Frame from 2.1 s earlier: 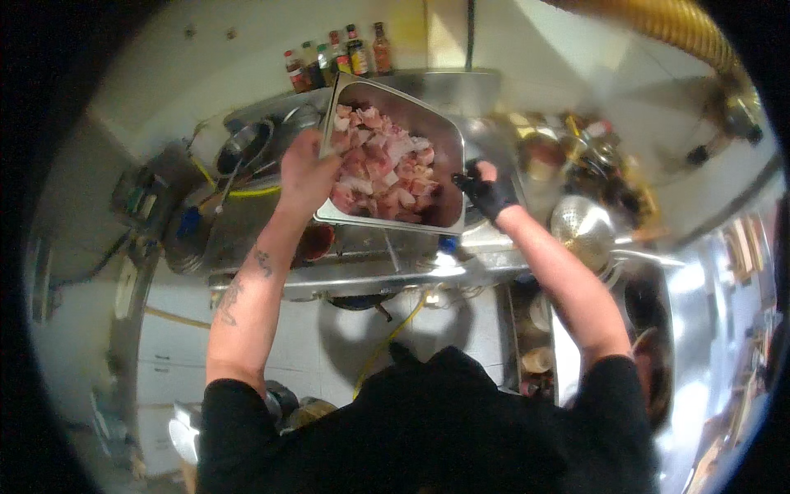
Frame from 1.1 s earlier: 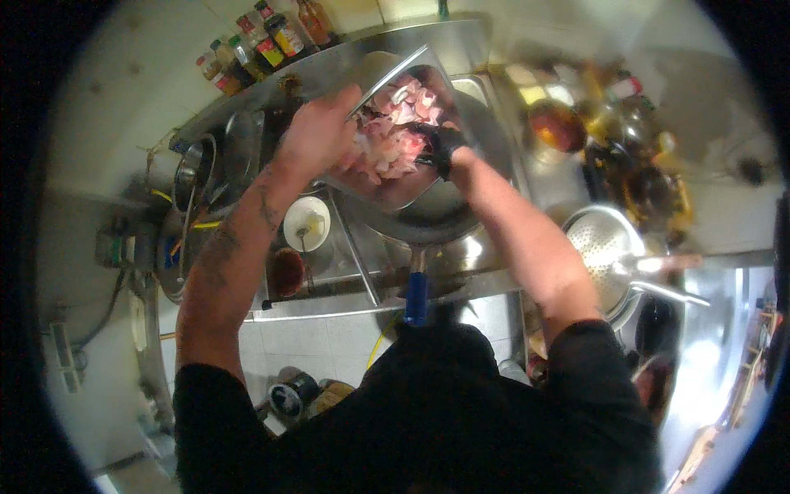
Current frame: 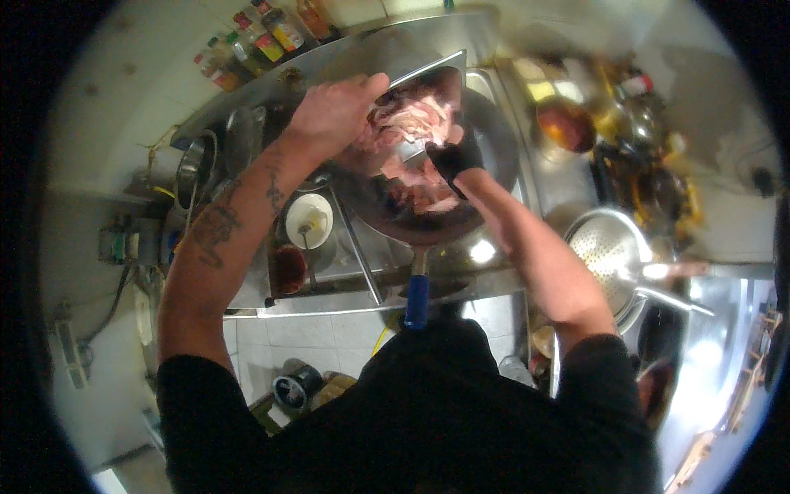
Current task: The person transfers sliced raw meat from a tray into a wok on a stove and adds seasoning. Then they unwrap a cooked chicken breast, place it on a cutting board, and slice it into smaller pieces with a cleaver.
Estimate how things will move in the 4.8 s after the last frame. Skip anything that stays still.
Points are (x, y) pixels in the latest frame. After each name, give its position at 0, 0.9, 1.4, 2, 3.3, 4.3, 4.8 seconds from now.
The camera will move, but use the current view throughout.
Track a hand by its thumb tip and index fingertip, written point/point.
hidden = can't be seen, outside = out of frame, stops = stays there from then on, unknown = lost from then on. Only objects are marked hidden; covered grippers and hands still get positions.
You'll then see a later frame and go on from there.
deep steel tray: (401, 109) (343, 40) (235, 130) (166, 289) (226, 275) stops
pile of raw meat pieces: (410, 148) (424, 173) (423, 167) (418, 169) (438, 167) stops
left hand: (366, 106)/(372, 93) (292, 77)/(296, 69) (172, 190)/(164, 182) (163, 352)/(159, 354) (322, 331)/(326, 329) (373, 306)/(376, 305) (369, 306)/(374, 303)
right hand: (427, 145)/(446, 118) (349, 103)/(353, 89) (441, 184)/(417, 172) (420, 173)/(414, 154) (496, 290)/(495, 291) (505, 289)/(501, 290) (514, 285)/(506, 285)

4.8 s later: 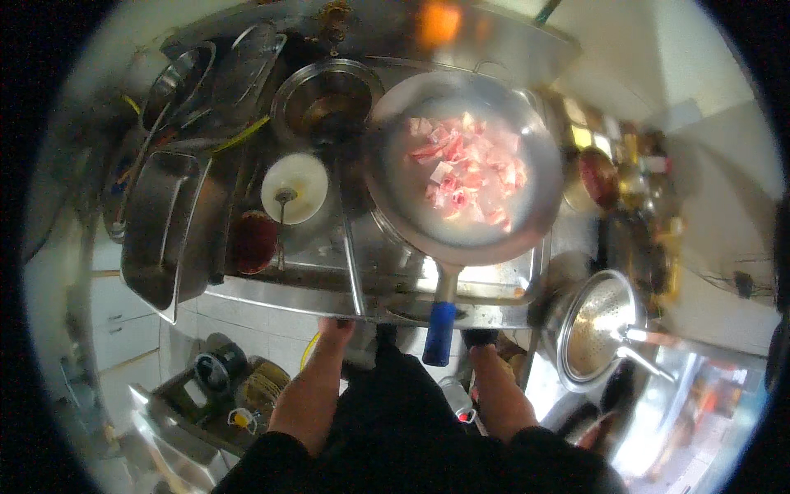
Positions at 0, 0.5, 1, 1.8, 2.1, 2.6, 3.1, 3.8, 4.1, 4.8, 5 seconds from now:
left hand: (326, 302)/(332, 299) (305, 317)/(308, 317) (299, 417)/(300, 413) (306, 436)/(308, 433) (306, 448)/(306, 443) (317, 491)/(318, 488) outside outside outside outside outside
right hand: (486, 314)/(477, 311) (483, 312)/(473, 314) (383, 328)/(383, 309) (351, 307)/(352, 296) (363, 299)/(365, 288) (302, 400)/(300, 397) (251, 493)/(252, 493) outside outside (231, 483)/(232, 480) (234, 478)/(234, 475)

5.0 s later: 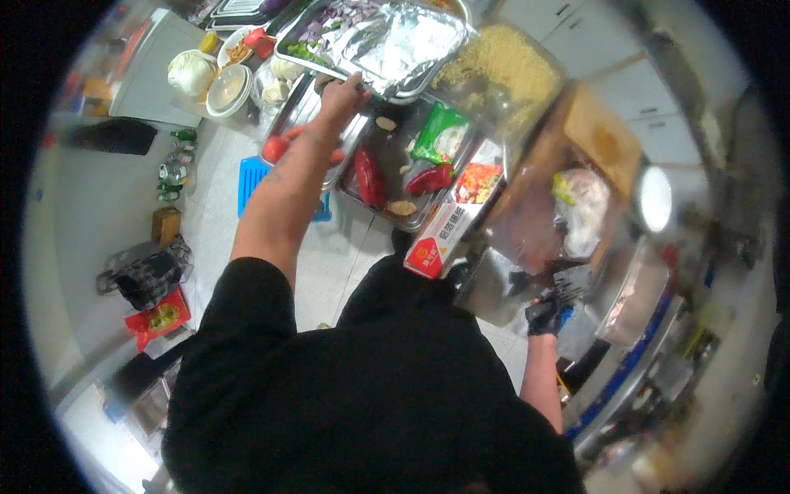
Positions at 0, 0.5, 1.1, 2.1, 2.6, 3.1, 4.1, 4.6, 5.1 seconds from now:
cleaver: (570, 284) (580, 304) (558, 258) (539, 235) (539, 238) (536, 255) (587, 286) (570, 277) (575, 291)
piece of ginger: (401, 207) (410, 211) (503, 248) (522, 250) (520, 251) (510, 245) (420, 218) hidden hidden
ginger slices: hidden hidden hidden hidden (531, 248) (531, 248) (530, 248) (558, 314) (572, 360)
left hand: (360, 75)/(360, 82) (402, 213)/(399, 204) (486, 247)/(496, 241) (516, 249)/(521, 246) (516, 248)/(519, 246) (488, 245)/(500, 236) (527, 240)/(518, 234) (506, 233)/(511, 227) (540, 305)/(536, 303)
right hand: (560, 287)/(556, 281) (565, 323)/(560, 316) (541, 305)/(544, 295) (534, 279)/(532, 262) (527, 273)/(527, 258) (527, 272)/(524, 256) (559, 308)/(551, 309) (533, 279)/(528, 279) (529, 345)/(532, 336)

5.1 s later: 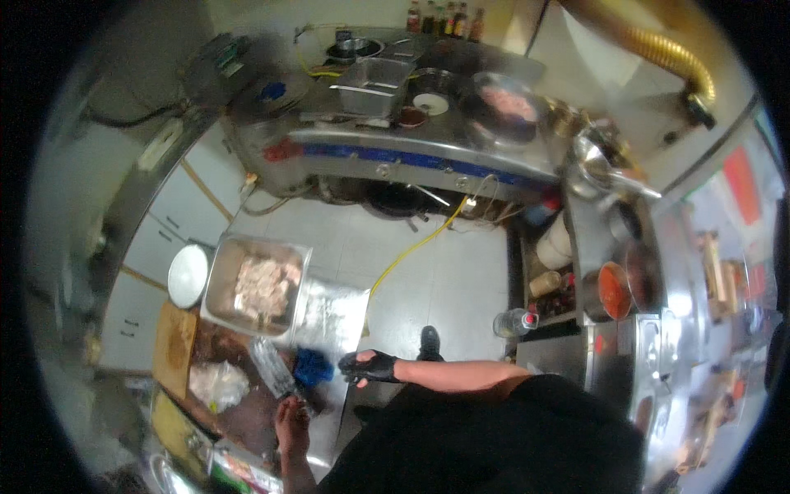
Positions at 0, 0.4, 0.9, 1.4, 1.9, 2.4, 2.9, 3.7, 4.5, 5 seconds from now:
ginger slices: (367, 305) (411, 259) hidden hidden hidden hidden hidden hidden hidden hidden
red-capped bottle of cooking wine: (413, 17) (413, 17) (413, 17) (413, 17) (413, 17) (408, 16) (409, 17) (487, 70) (503, 91) (476, 71)
left hand: (294, 404)/(297, 404) (404, 250)/(410, 252) (480, 88)/(480, 88) (422, 53)/(420, 55) (399, 39)/(396, 32) (403, 34)/(396, 27) (405, 26)/(395, 20) (475, 81)/(472, 91) (496, 102)/(491, 108) (471, 79)/(465, 85)
right hand: (352, 380)/(346, 376) (466, 296)/(462, 289) (516, 311)/(508, 306) (529, 248)/(526, 246) (535, 226)/(532, 227) (539, 230)/(537, 232) (540, 250)/(537, 252) (528, 276)/(524, 279) (529, 290)/(525, 292) (534, 285)/(530, 288)

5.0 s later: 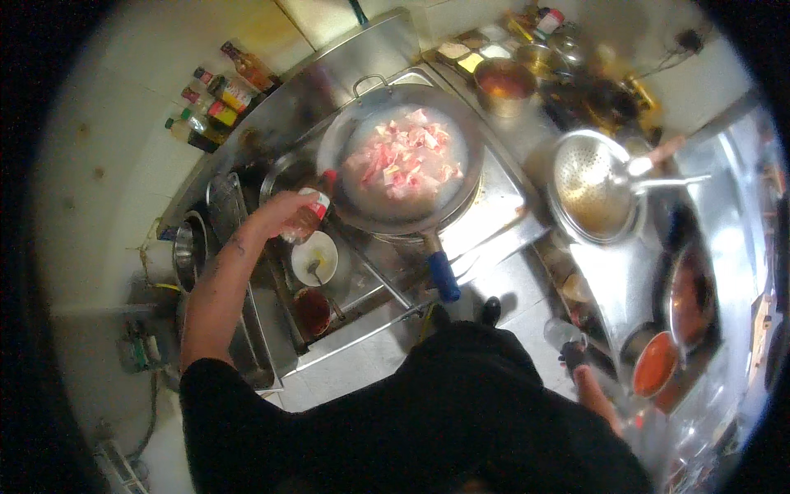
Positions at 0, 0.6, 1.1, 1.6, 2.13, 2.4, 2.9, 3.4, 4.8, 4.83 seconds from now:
red-capped bottle of cooking wine: (309, 210) (307, 238) (208, 189) (187, 154) (190, 146) (190, 146) (190, 146) hidden hidden hidden
left hand: (318, 196)/(320, 210) (319, 236)/(320, 230) (217, 188)/(214, 179) (201, 153)/(195, 150) (217, 159)/(209, 154) (210, 180)/(214, 167) (321, 447)/(324, 443) (460, 476)/(463, 474) outside outside
right hand: (566, 341)/(563, 347) (558, 330)/(556, 335) (553, 316)/(552, 321) (557, 328)/(557, 331) (559, 359)/(560, 362) (532, 336)/(535, 336) (510, 326)/(509, 329) (503, 367)/(503, 366) outside outside

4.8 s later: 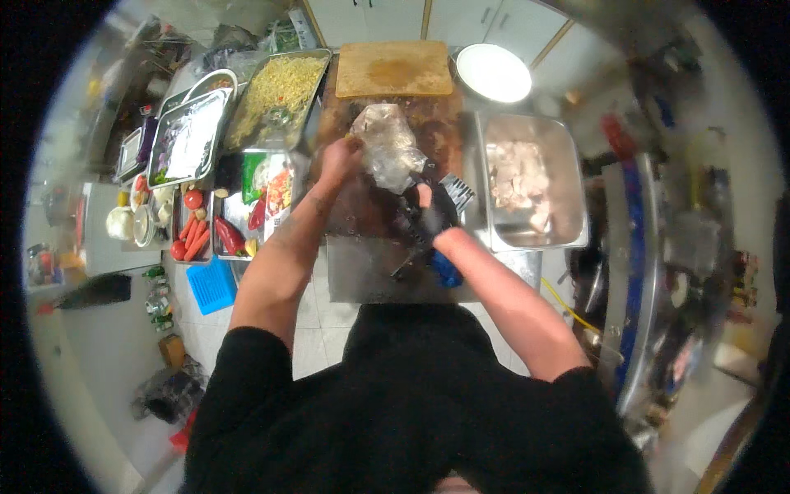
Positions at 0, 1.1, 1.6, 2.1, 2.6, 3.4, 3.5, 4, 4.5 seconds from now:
clear plastic bag with yellow label: (389, 146) (386, 95) (410, 100) (417, 96) (407, 104) (418, 95) (413, 93) (416, 135) (420, 174)
small piece of cooked chicken: hidden hidden hidden hidden (405, 124) (373, 80) (369, 71) (379, 78) (385, 119)
large piece of cooked chicken: (384, 128) (392, 119) hidden hidden hidden (391, 115) (389, 117) (390, 135) (387, 160)
left hand: (362, 151)/(358, 140) (355, 67)/(352, 61) (428, 131)/(431, 130) (429, 139)/(436, 129) (393, 140)/(405, 128) (381, 101)/(387, 86) (377, 93)/(381, 77) (359, 77)/(367, 73) (367, 125)/(373, 119)
right hand: (411, 195)/(409, 183) (433, 86)/(435, 87) (448, 96)/(451, 99) (463, 111)/(463, 114) (457, 109)/(464, 109) (446, 104)/(456, 104) (443, 102)/(459, 100) (420, 162)/(427, 160) (438, 204)/(442, 197)

